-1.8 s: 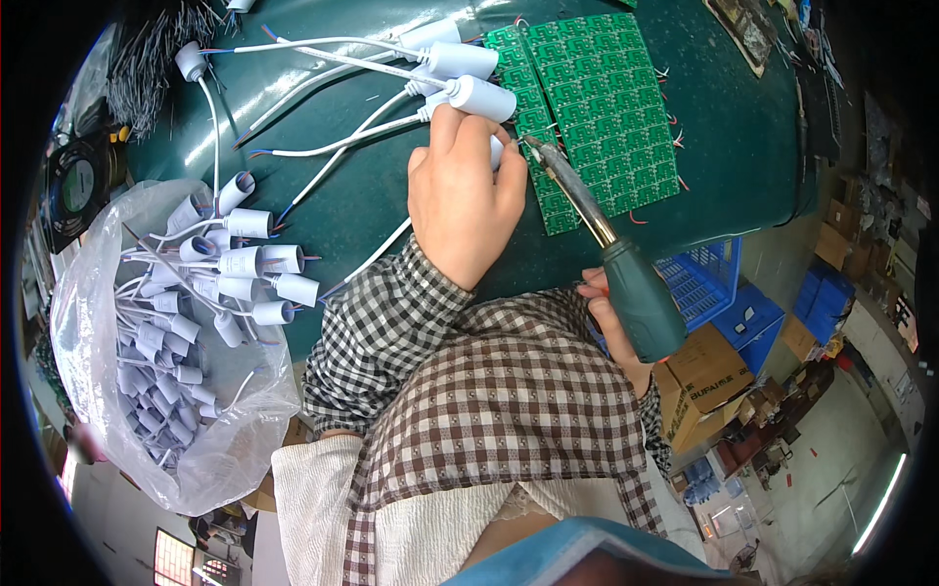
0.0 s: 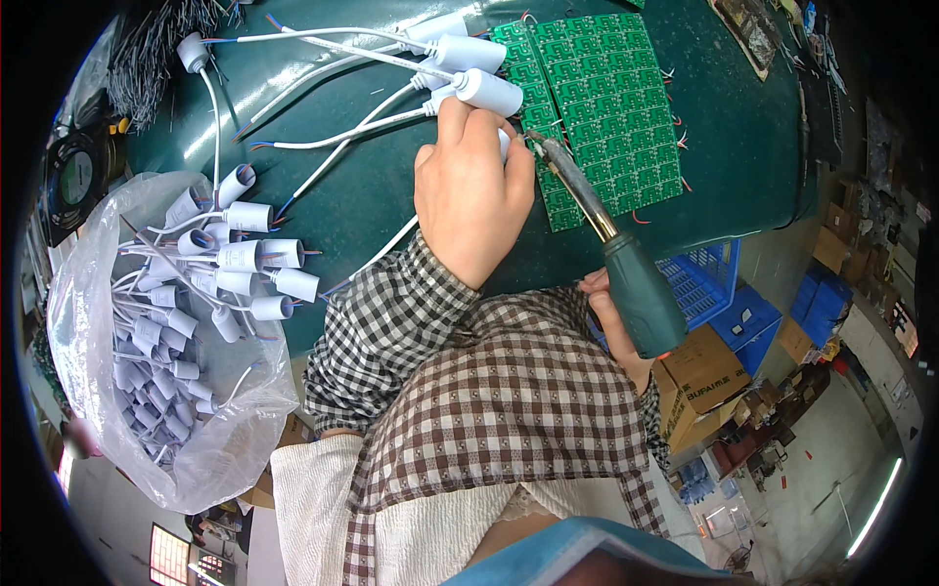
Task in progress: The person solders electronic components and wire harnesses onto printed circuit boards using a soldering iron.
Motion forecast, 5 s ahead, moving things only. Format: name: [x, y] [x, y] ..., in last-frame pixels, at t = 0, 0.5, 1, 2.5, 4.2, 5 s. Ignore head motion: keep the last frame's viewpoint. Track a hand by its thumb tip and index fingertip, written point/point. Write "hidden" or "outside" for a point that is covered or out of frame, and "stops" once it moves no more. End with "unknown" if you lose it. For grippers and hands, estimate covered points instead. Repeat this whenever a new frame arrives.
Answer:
green soldering gun: [625, 261] [631, 261] [632, 260] [675, 259] [680, 257] [688, 265]
white lamp socket with cable: [502, 145] [503, 144] [503, 143] [491, 130] [503, 111] [509, 119]
white lamp socket with cable: [235, 185] [235, 185] [235, 185] [247, 159] hidden hidden
right hand: [590, 289]/[592, 279] [577, 295]/[607, 251] [577, 294]/[606, 251] [640, 287]/[639, 268] [655, 286]/[639, 263] [663, 298]/[647, 270]

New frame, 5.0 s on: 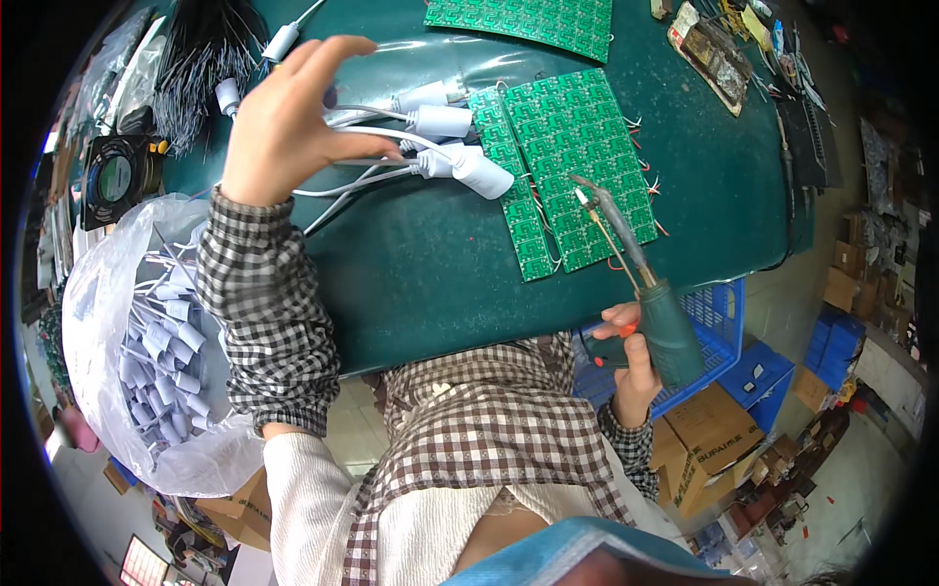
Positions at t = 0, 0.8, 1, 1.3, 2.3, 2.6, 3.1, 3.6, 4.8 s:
green soldering gun: [657, 300] [660, 306] [661, 306] [657, 306] [634, 296] [628, 298] [665, 289] [638, 318] [618, 326]
white lamp socket with cable: hidden hidden [474, 248] [489, 269] [537, 336] [518, 333] [468, 236] [474, 228] [478, 227]
left hand: [382, 147]/[378, 43] [503, 265]/[496, 231] [500, 257]/[483, 227] [480, 239]/[481, 230] [548, 343]/[551, 321] [541, 339]/[547, 330] [490, 225]/[480, 217] [493, 217]/[489, 192] [495, 215]/[492, 188]
right hand: [632, 333]/[619, 309] [632, 340]/[622, 309] [633, 343]/[622, 311] [629, 344]/[625, 298] [558, 322]/[583, 298] [558, 327]/[581, 301] [617, 322]/[631, 274] [613, 355]/[602, 324] [566, 367]/[596, 317]

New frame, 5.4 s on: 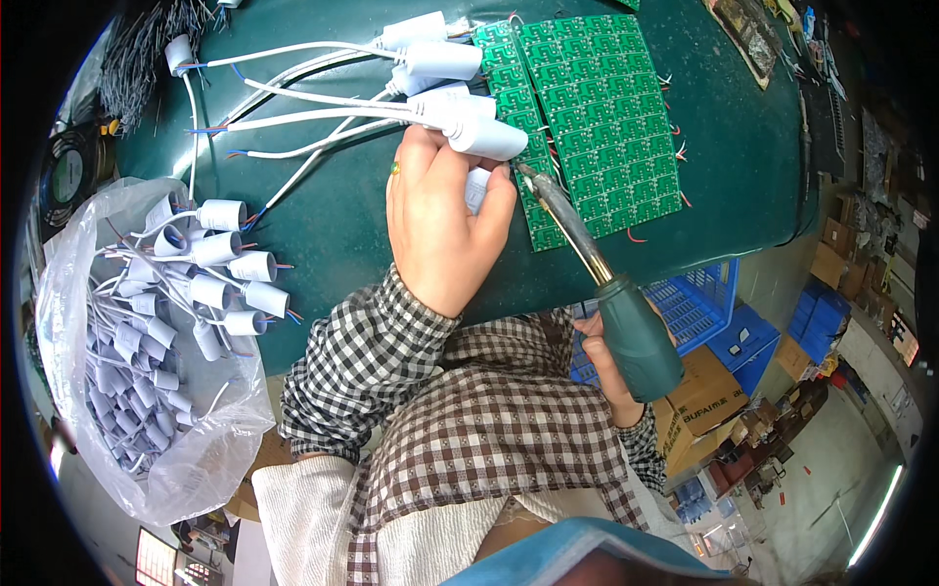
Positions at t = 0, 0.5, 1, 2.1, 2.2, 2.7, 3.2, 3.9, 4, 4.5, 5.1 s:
green soldering gun: [619, 300] [627, 306] [630, 303] [639, 299] [637, 297] [634, 298] [639, 301] [623, 303] [620, 301] [618, 299] [629, 302]
white lamp socket with cable: [489, 138] [489, 138] [489, 138] [489, 138] [489, 128] [497, 119] stops
left hand: [494, 176]/[492, 145] [494, 176]/[492, 145] [493, 176]/[490, 144] [496, 186]/[486, 170] [493, 183]/[482, 166] [492, 184]/[484, 167] [496, 180]/[491, 167] stops
right hand: [563, 341]/[598, 286] [568, 345]/[604, 285] [573, 340]/[605, 287] [579, 339]/[618, 278] [578, 340]/[615, 278] [580, 342]/[610, 283] [582, 344]/[617, 281] [568, 342]/[600, 290] [566, 343]/[597, 289] [564, 341]/[595, 289] [572, 340]/[607, 285]

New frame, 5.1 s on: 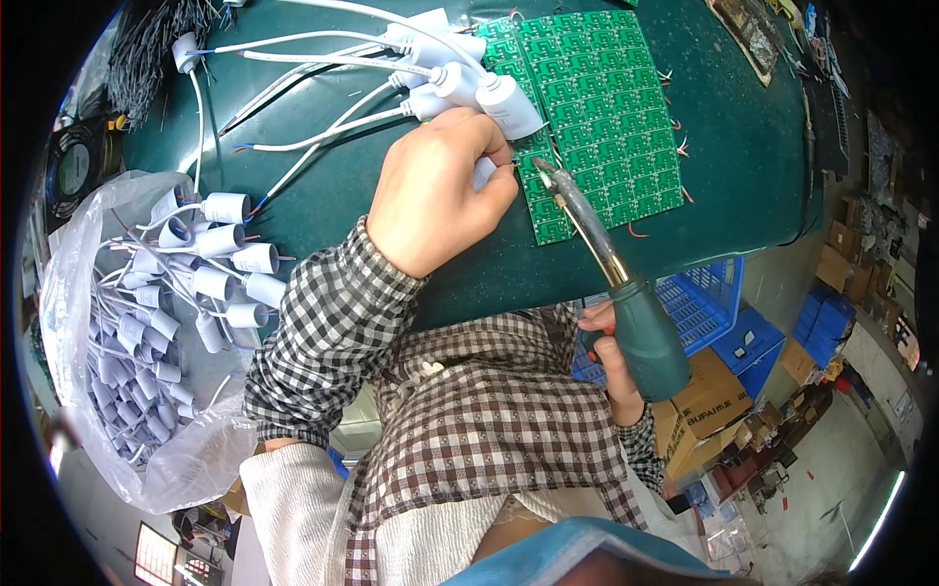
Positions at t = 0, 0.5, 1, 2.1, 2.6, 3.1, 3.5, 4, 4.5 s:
green soldering gun: [632, 300] [635, 299] [635, 299] [642, 298] [667, 290] [669, 309] [687, 303] [685, 302] [689, 308]
white lamp socket with cable: [226, 207] [226, 207] [226, 207] [226, 207] [226, 207] [237, 186] [307, 220] [429, 264] [380, 272]
right hand: [575, 338]/[610, 283] [578, 338]/[611, 284] [578, 337]/[610, 284] [584, 335]/[621, 282] [638, 329]/[635, 286] [628, 348]/[628, 300] [653, 343]/[640, 302] [648, 344]/[643, 297] [657, 353]/[652, 304]

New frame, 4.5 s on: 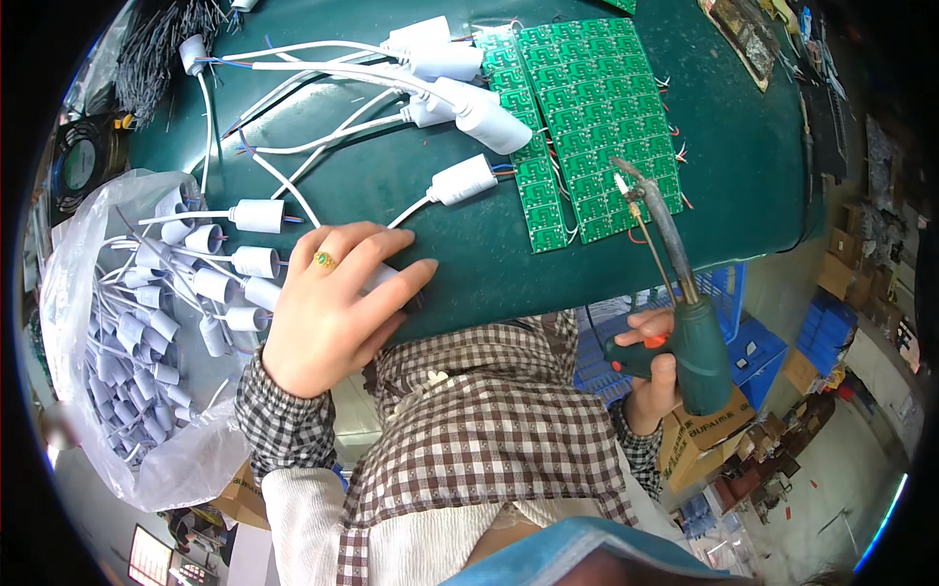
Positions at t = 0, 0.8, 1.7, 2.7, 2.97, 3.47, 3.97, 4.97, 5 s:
green soldering gun: [694, 316] [693, 301] [645, 277] [682, 291] [661, 312] [642, 317] [626, 318] stops
white lamp socket with cable: [494, 126] [494, 126] [494, 126] [520, 111] [518, 109] [513, 104] [510, 103] stops
white lamp socket with cable: [381, 280] [524, 273] [542, 328] hidden hidden hidden hidden hidden hidden
left hand: [394, 321]/[423, 264] [540, 283]/[534, 234] [547, 333]/[557, 308] [506, 198]/[513, 185] stops
right hand: [661, 362]/[656, 313] [632, 341]/[637, 286] [565, 306]/[590, 290] [623, 317]/[630, 298] [607, 348]/[640, 290] [589, 358]/[621, 301] [570, 357]/[606, 305] stops

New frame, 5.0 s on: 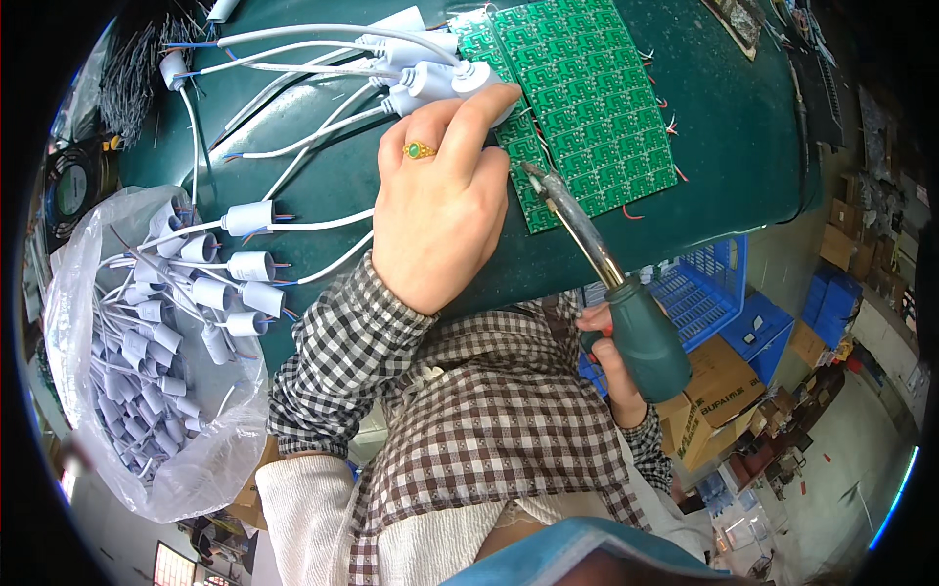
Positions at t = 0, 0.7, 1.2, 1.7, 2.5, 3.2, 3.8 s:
green soldering gun: [628, 302] [630, 300] [635, 297] [652, 293] [654, 291] [646, 295] [633, 297]
white lamp socket with cable: [478, 84] [478, 82] [475, 86] [475, 105] stops
white lamp socket with cable: hidden hidden hidden [471, 187] [502, 186] stops
left hand: [489, 182]/[493, 167] [493, 180]/[486, 170] [489, 188]/[496, 166] [453, 213]/[505, 175] [492, 203]/[496, 172] [492, 189]/[490, 171] [491, 191]/[490, 169]
right hand: [571, 342]/[603, 289] [573, 339]/[606, 287] [577, 339]/[612, 284] [621, 332]/[609, 303] [621, 332]/[616, 292] [612, 337]/[611, 294] [578, 340]/[611, 285]

